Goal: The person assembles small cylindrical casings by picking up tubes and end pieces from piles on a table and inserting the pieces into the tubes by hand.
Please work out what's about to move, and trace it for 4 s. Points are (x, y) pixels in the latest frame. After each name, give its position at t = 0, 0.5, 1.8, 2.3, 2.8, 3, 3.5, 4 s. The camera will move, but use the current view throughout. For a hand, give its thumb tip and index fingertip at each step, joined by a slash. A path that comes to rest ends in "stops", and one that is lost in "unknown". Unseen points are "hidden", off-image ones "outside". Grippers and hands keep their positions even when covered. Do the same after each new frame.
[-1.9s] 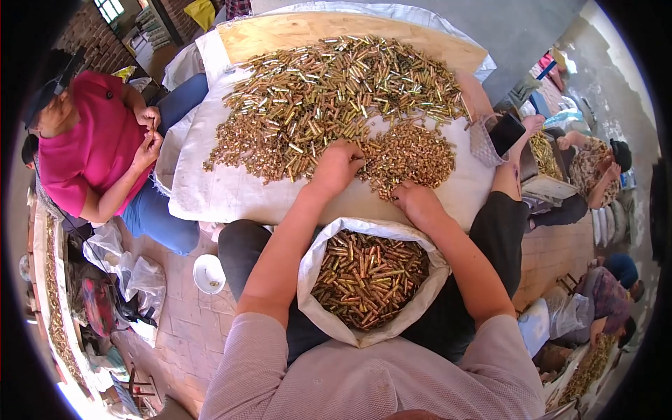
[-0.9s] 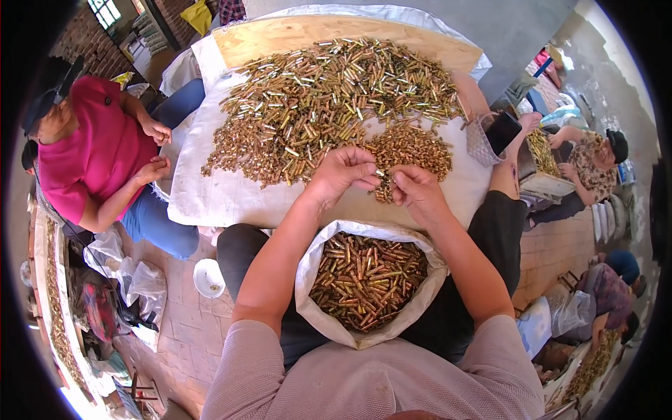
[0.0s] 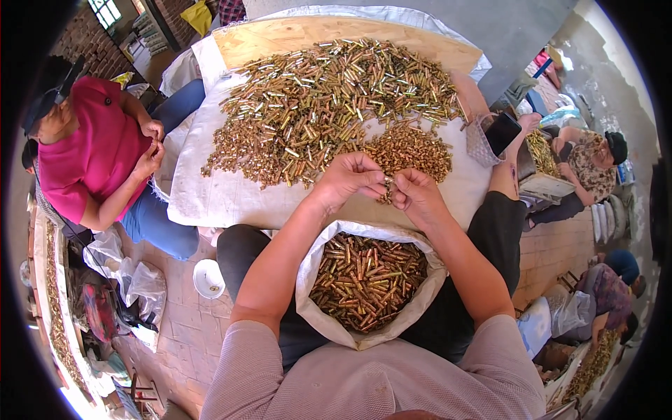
brass-colored metal tube: hidden hidden (362, 166) (368, 173) (381, 182) stops
left hand: (381, 172)/(378, 173) (383, 175)/(381, 175) (358, 171)/(358, 165) (367, 168)/(368, 163) (376, 175)/(374, 174) (377, 177)/(374, 175) (380, 178)/(377, 177) (376, 171)/(375, 171)

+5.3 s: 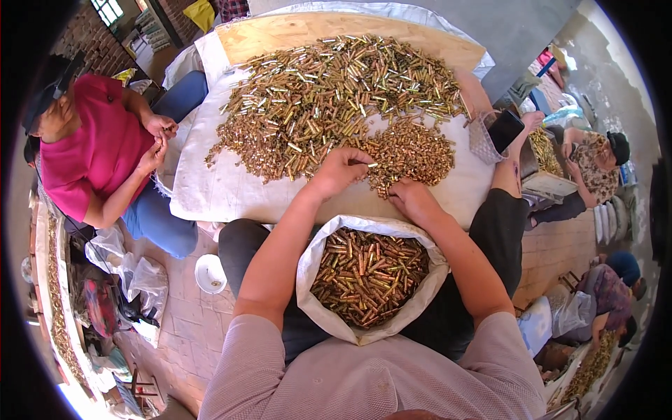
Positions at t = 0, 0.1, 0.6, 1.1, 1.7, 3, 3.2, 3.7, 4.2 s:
brass-colored metal tube: (373, 165) (373, 166) (374, 171) (383, 177) (386, 178) hidden hidden hidden hidden
left hand: (366, 170)/(371, 164) (366, 170)/(372, 165) (369, 175)/(376, 170) (376, 177)/(382, 174) (380, 177)/(386, 174) (342, 153)/(342, 144) (340, 152)/(342, 144) (336, 155)/(338, 151) (338, 159)/(337, 153)
right hand: (393, 201)/(393, 194) (393, 201)/(393, 194) (397, 185)/(394, 181) (397, 177)/(392, 174) (399, 176)/(395, 175) (400, 231)/(397, 230) (399, 199)/(397, 198) (394, 198)/(391, 197) (393, 194)/(394, 193)

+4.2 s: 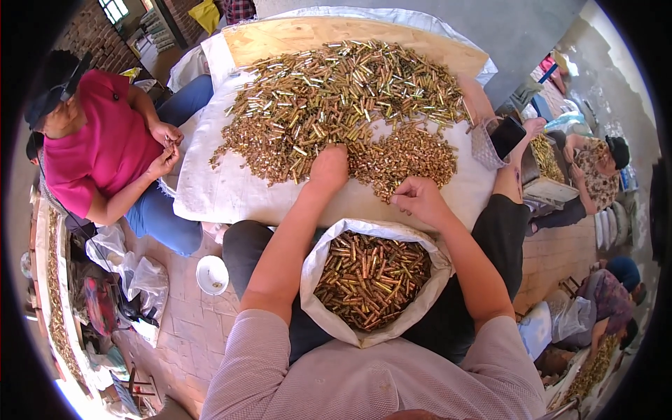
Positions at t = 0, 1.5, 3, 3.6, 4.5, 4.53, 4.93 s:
small brass end piece: hidden hidden hidden hidden (387, 186) (387, 185) (396, 175)
left hand: (342, 163)/(341, 157) (384, 170)/(382, 169) (386, 169)/(386, 171) (343, 169)/(343, 164) (363, 172)/(363, 167) (367, 173)/(366, 169) (384, 181)/(385, 178)
right hand: (397, 198)/(397, 198) (403, 175)/(400, 178) (407, 174)/(404, 175) (395, 210)/(393, 211) (391, 191)/(388, 186) (392, 189)/(389, 185) (404, 175)/(399, 173)

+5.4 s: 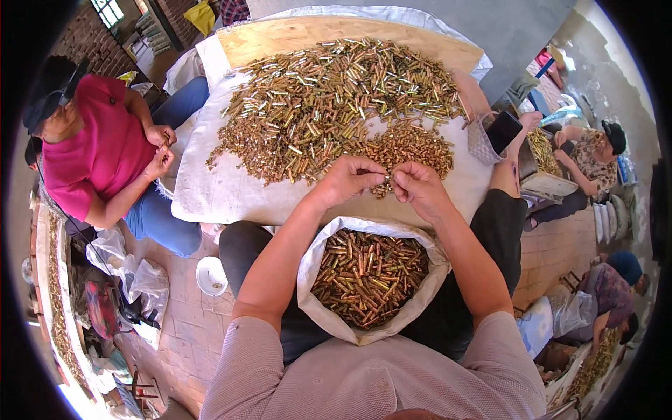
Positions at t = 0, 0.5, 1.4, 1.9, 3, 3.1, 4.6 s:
brass-colored metal tube: (386, 176) (388, 180) (393, 240) hidden hidden hidden hidden
brass-colored metal tube: hidden hidden hidden hidden (378, 175) (378, 175) (389, 182)
left hand: (383, 178)/(385, 176) (385, 180)/(386, 179) (352, 165)/(351, 164) (329, 173)/(334, 167) (369, 177)/(373, 174) (370, 177)/(374, 174) (381, 180)/(384, 180)
right hand: (398, 173)/(395, 174) (398, 176)/(396, 177) (402, 207)/(400, 209) (381, 197)/(383, 192) (395, 172)/(391, 172) (395, 172)/(391, 172) (402, 178)/(396, 178)

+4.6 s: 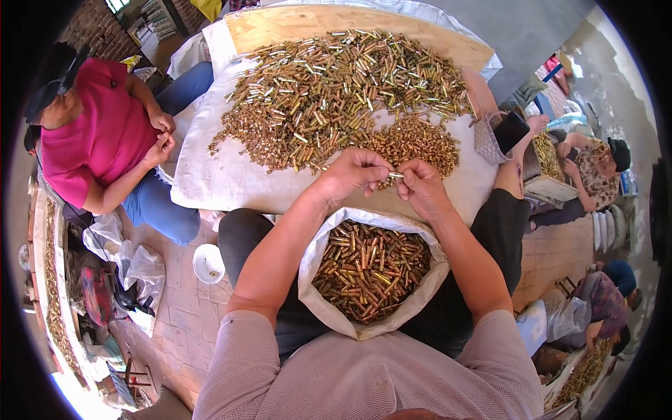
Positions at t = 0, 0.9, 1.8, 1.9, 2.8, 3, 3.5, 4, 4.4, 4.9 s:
brass-colored metal tube: hidden hidden hidden hidden (371, 166) (378, 168) (384, 172) (392, 172) (394, 171) (398, 171)
left hand: (388, 173)/(391, 173) (392, 168)/(395, 167) (335, 167)/(336, 165) (336, 169)/(336, 165) (366, 166)/(367, 165) (374, 167)/(375, 167) (380, 171)/(381, 168) (384, 171)/(386, 168) (386, 170)/(387, 169) (390, 168)/(392, 168)
right hand: (409, 171)/(402, 171) (414, 165)/(405, 164) (388, 189)/(388, 182) (389, 189)/(390, 183) (389, 179)/(390, 177) (396, 168)/(393, 168) (396, 168)/(393, 169) (400, 167)/(397, 167) (403, 166)/(399, 167) (405, 164)/(400, 165)

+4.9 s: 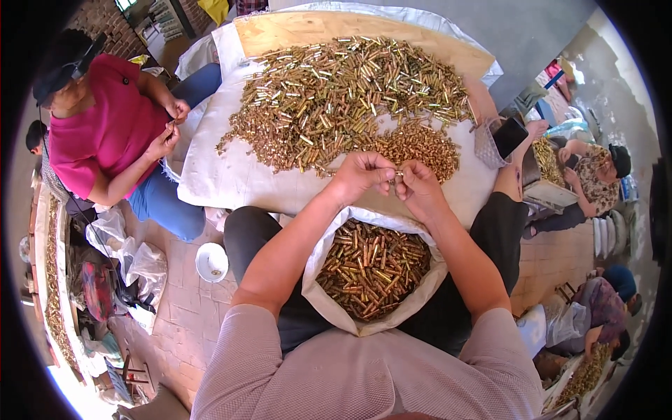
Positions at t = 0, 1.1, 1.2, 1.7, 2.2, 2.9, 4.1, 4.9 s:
brass-colored metal tube: hidden hidden hidden (369, 162) (384, 173) (387, 175) (398, 175) hidden
left hand: (392, 171)/(393, 170) (334, 172)/(334, 168) (336, 171)/(335, 166) (365, 164)/(368, 160) (379, 174)/(383, 172) (383, 175)/(386, 174) (392, 172)/(393, 172) (316, 165)/(317, 164)
right hand: (406, 166)/(401, 167) (386, 194)/(383, 186) (384, 194)/(383, 187) (390, 182)/(390, 180) (399, 165)/(396, 171) (397, 169)/(396, 175) (402, 168)/(400, 171) (397, 191)/(395, 187)

